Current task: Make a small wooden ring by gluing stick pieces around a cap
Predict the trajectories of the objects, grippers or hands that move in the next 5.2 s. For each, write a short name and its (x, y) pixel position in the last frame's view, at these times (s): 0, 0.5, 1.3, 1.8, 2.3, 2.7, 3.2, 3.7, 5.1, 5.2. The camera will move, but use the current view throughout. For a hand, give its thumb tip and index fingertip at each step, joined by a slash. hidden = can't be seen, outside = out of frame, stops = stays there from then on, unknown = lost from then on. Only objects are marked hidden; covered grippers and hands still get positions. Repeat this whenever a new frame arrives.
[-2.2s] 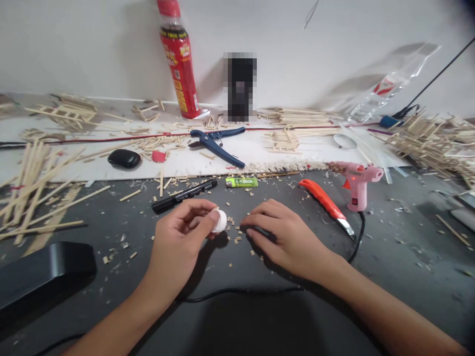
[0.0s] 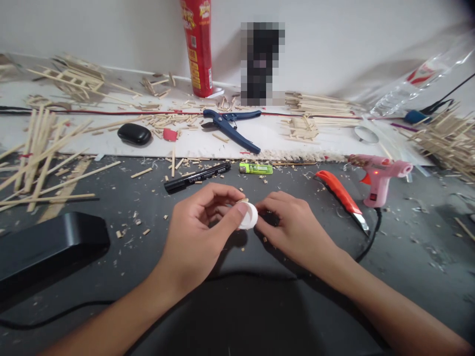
white plastic bottle cap: (248, 216) (248, 215) (248, 213) (248, 214) (257, 233) (261, 235) stops
small wooden stick piece: hidden hidden hidden (264, 203) (274, 218) (270, 225) stops
left hand: (249, 204)/(244, 201) (249, 203)/(244, 202) (248, 201)/(244, 200) (243, 202)/(242, 200) (254, 220)/(256, 220) (260, 221)/(261, 225) (262, 225)/(264, 229) (259, 225)/(264, 229) (261, 224)/(266, 225) (262, 224)/(267, 225)
right hand: (256, 214)/(253, 217) (254, 213)/(253, 219) (252, 209)/(255, 220) (268, 201)/(267, 206) (270, 216)/(276, 226) (269, 223)/(273, 235) (259, 235)/(271, 233) (261, 238)/(271, 235) (266, 228)/(269, 229) (263, 234)/(268, 229)

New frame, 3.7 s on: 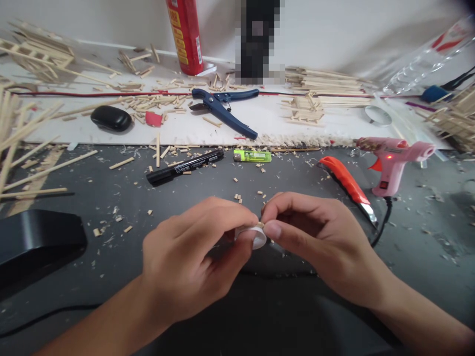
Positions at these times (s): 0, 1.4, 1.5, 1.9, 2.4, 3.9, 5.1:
left hand: (251, 222)/(256, 228) (253, 221)/(259, 223) (254, 221)/(260, 223) (254, 223)/(264, 225) (254, 223)/(265, 227) (252, 226)/(262, 226) (255, 226)/(262, 218)
right hand: (253, 238)/(265, 234) (259, 226)/(264, 226) (256, 233)/(262, 227) (255, 231)/(262, 230) (254, 229)/(262, 232) (254, 235)/(262, 236) (277, 201)/(275, 213)

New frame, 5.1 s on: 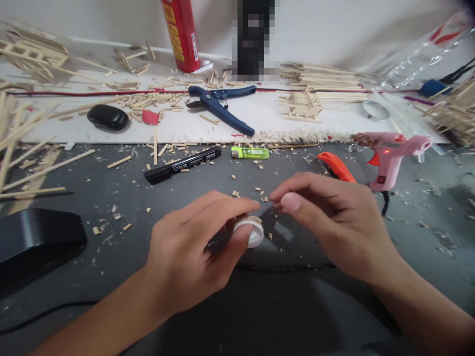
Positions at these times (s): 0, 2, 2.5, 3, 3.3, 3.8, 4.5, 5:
white plastic bottle cap: (250, 232) (258, 247) (258, 245) (255, 242) (252, 233) (232, 202) (235, 206) (236, 207)
pink hot glue gun: (391, 152) (417, 145) (421, 142) (425, 139) outside (315, 195) (307, 200) (306, 201)
left hand: (251, 221)/(258, 213) (251, 229)/(265, 228) (249, 230)/(261, 231) (246, 226)/(257, 225) (244, 216)/(253, 213) (230, 194)/(228, 188) (230, 196)/(231, 194) (231, 197)/(233, 194)
right hand: (273, 196)/(272, 208) (382, 151)/(382, 160) unknown

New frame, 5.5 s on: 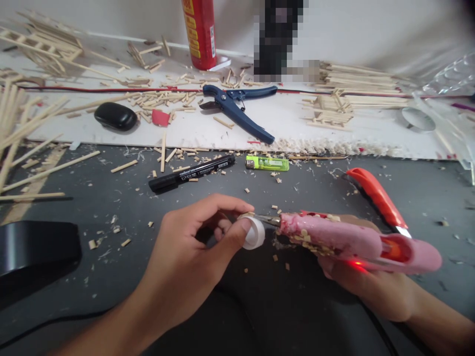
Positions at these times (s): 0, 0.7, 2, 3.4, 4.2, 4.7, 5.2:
white plastic bottle cap: (252, 232) (250, 232) (249, 227) (247, 246) (263, 267) (269, 268) (270, 273)
pink hot glue gun: (353, 245) (342, 239) (427, 168) (451, 175) stops
small wooden stick piece: hidden hidden hidden (301, 242) (288, 259) (284, 261) (285, 268)
left hand: (246, 219)/(249, 216) (241, 217)/(247, 214) (251, 217)/(245, 214) (238, 228)/(242, 225) (256, 244)/(263, 246) (256, 249)/(271, 261) (258, 250)/(269, 260)
right hand: (323, 259)/(333, 268) (312, 258)/(336, 267) (428, 155)/(440, 140) (296, 262)/(306, 250) (282, 274)/(294, 260) (282, 275)/(286, 267) (282, 279)/(289, 272)

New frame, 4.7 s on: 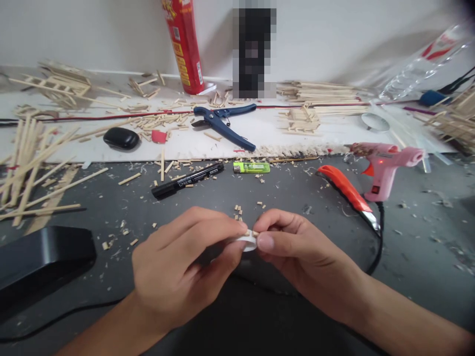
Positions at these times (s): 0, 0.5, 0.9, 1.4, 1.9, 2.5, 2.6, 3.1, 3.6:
white plastic bottle cap: (246, 241) (246, 244) (246, 245) (247, 243) (244, 241) (244, 244) (244, 244) (243, 245) (134, 157)
left hand: (238, 230)/(245, 234) (238, 230)/(244, 234) (239, 231)/(246, 236) (240, 228)/(247, 230) (237, 227)/(245, 226) (237, 225)/(247, 227) (237, 226)/(247, 227) (239, 227)/(246, 228) (123, 137)/(123, 145)
right hand: (252, 242)/(257, 238) (252, 244)/(258, 239) (251, 246)/(258, 239) (253, 240)/(257, 233) (247, 248)/(257, 233) (248, 241)/(254, 237) (247, 242)/(254, 237) (245, 240)/(251, 235) (236, 202)/(227, 198)

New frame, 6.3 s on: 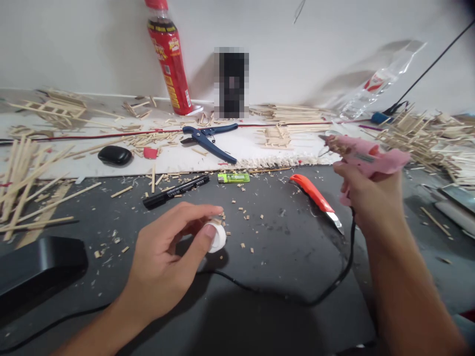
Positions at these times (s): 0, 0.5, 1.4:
white plastic bottle cap: (215, 235) (213, 221) (216, 224)
pink hot glue gun: (367, 160) (288, 218) (291, 228)
left hand: (211, 225)/(222, 217) (215, 216)/(215, 209) (217, 218)/(218, 215)
right hand: (334, 166)/(330, 165) (265, 233)/(266, 234) (270, 241)/(273, 246)

